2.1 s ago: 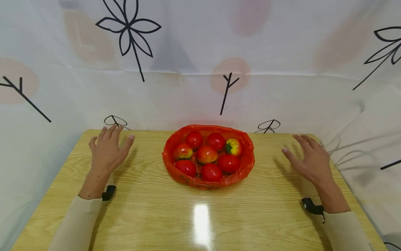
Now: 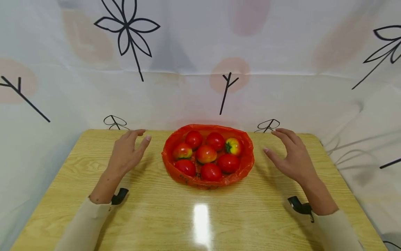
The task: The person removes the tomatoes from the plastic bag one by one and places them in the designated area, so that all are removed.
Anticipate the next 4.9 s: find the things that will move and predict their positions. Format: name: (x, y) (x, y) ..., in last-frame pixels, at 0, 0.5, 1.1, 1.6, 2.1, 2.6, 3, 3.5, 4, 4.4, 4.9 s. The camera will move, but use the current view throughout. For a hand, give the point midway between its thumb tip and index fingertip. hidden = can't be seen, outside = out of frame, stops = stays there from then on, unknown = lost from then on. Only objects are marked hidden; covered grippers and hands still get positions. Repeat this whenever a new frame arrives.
left hand: (152, 134) (163, 136) (173, 137) (179, 138) (180, 136) (177, 140) stops
right hand: (275, 143) (269, 140) (258, 138) (248, 138) (240, 141) (238, 147) (238, 145) (234, 145) (234, 147) (233, 144) (235, 141)

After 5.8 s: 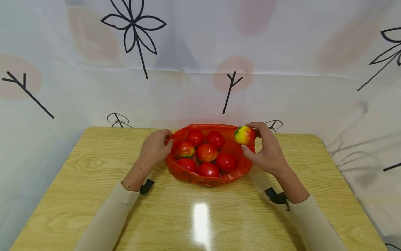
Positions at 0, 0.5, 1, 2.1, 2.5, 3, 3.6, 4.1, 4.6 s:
red and yellow tomato: (245, 135) (256, 134) (265, 135) (269, 136) (268, 137) (265, 139) stops
right hand: (251, 137) (262, 136) (271, 136) (275, 135) (273, 136) (268, 137) stops

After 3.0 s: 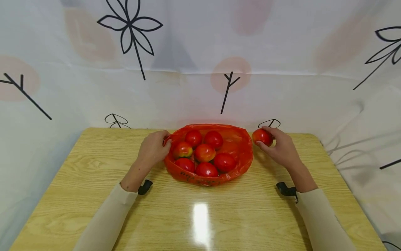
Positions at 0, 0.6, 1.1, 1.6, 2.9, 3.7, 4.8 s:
right hand: (266, 136) (265, 137) (265, 138) (265, 138) (261, 137) (249, 143) (229, 156)

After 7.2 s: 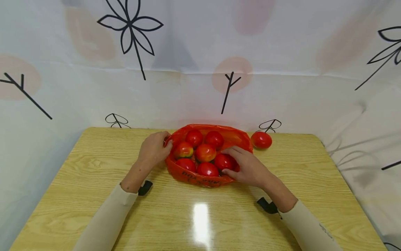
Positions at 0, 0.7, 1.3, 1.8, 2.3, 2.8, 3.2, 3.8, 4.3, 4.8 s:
red tomato: (224, 163) (227, 160) (234, 154) (241, 150) (251, 146) (261, 141) (270, 138) (282, 136) (286, 137) (285, 138)
right hand: (227, 164) (231, 162) (238, 156) (246, 152) (256, 147) (267, 142) (277, 138) (288, 135) (292, 136) (291, 137)

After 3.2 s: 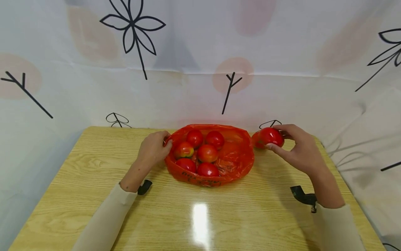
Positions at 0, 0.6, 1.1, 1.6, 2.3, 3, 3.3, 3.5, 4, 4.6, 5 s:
red tomato: (271, 138) (282, 136) (286, 138) (286, 138) (284, 140) stops
right hand: (278, 139) (288, 135) (293, 136) (292, 137) (290, 139) (289, 140) (289, 138) (290, 137) (287, 134) (279, 133) (271, 135)

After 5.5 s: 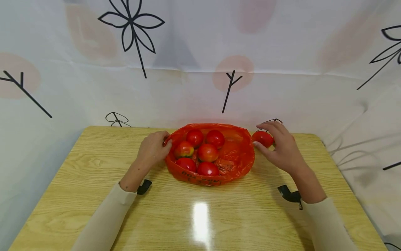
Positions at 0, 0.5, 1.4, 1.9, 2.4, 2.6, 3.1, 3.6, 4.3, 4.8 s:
right hand: (262, 137) (252, 142) (226, 159) (218, 162) (215, 155) (214, 154) (212, 156) stops

